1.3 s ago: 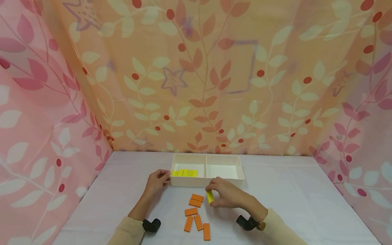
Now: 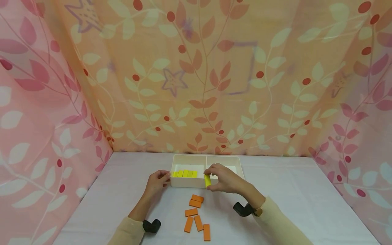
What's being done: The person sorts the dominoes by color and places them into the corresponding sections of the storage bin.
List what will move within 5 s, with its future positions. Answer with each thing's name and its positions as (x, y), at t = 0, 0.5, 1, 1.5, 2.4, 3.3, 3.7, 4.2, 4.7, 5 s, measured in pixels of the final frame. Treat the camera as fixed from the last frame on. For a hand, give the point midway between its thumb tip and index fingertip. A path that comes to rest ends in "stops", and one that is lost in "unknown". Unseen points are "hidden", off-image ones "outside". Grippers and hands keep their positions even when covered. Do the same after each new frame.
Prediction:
yellow domino: (208, 180) (206, 174) (203, 168) (200, 166) (197, 166) (195, 170) hidden hidden hidden (199, 175)
right hand: (205, 184) (203, 177) (199, 171) (197, 169) (194, 170) (194, 174) (197, 173) (194, 174) stops

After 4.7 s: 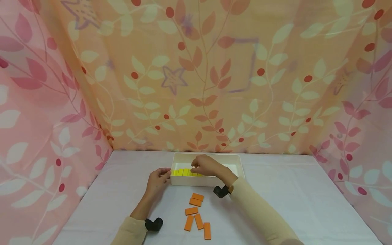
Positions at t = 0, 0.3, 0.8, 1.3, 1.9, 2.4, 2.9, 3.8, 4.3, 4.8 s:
right hand: (190, 171) (193, 171) (198, 171) (207, 170) (220, 169) (234, 166) (243, 166) (243, 172) stops

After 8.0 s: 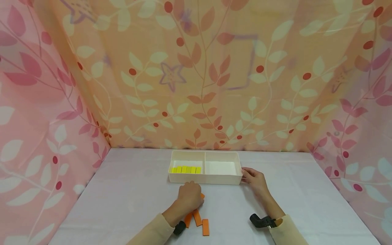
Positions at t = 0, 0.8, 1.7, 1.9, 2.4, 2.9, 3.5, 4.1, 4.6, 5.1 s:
orange domino: (202, 196) (201, 195) (204, 185) (204, 183) (203, 177) (201, 168) (207, 164) (213, 164) (210, 168) (209, 170)
left hand: (198, 201) (198, 199) (205, 187) (205, 185) (203, 180) (201, 171) (207, 166) (213, 167) (209, 170) (209, 171)

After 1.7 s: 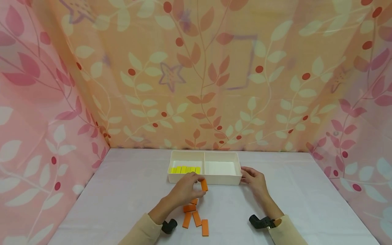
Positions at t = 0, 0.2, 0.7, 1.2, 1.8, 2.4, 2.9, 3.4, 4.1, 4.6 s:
orange domino: (204, 185) (204, 183) (203, 178) (201, 168) (206, 164) (212, 164) (210, 168) (209, 170) stops
left hand: (205, 188) (204, 186) (203, 180) (201, 171) (207, 166) (212, 167) (208, 170) (209, 171) (207, 167) (200, 171)

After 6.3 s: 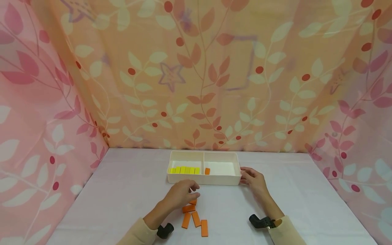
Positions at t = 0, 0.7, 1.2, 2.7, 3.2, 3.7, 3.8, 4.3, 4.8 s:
orange domino: (192, 201) (192, 201) (194, 201) (196, 201) (196, 201) (197, 197) (198, 197) (201, 192) (203, 184)
left hand: (199, 196) (187, 202) (190, 203) (193, 205) (193, 204) (196, 201) (197, 201) (202, 195) (204, 187)

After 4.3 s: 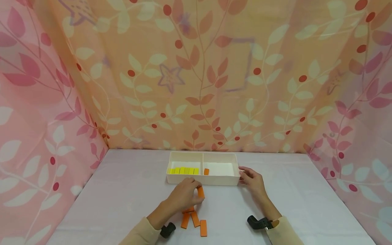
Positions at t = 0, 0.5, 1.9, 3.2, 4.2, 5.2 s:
orange domino: (200, 192) (202, 184) (212, 164) (214, 171) stops
left hand: (201, 195) (203, 187) (212, 165) (211, 173) (214, 172) (202, 197)

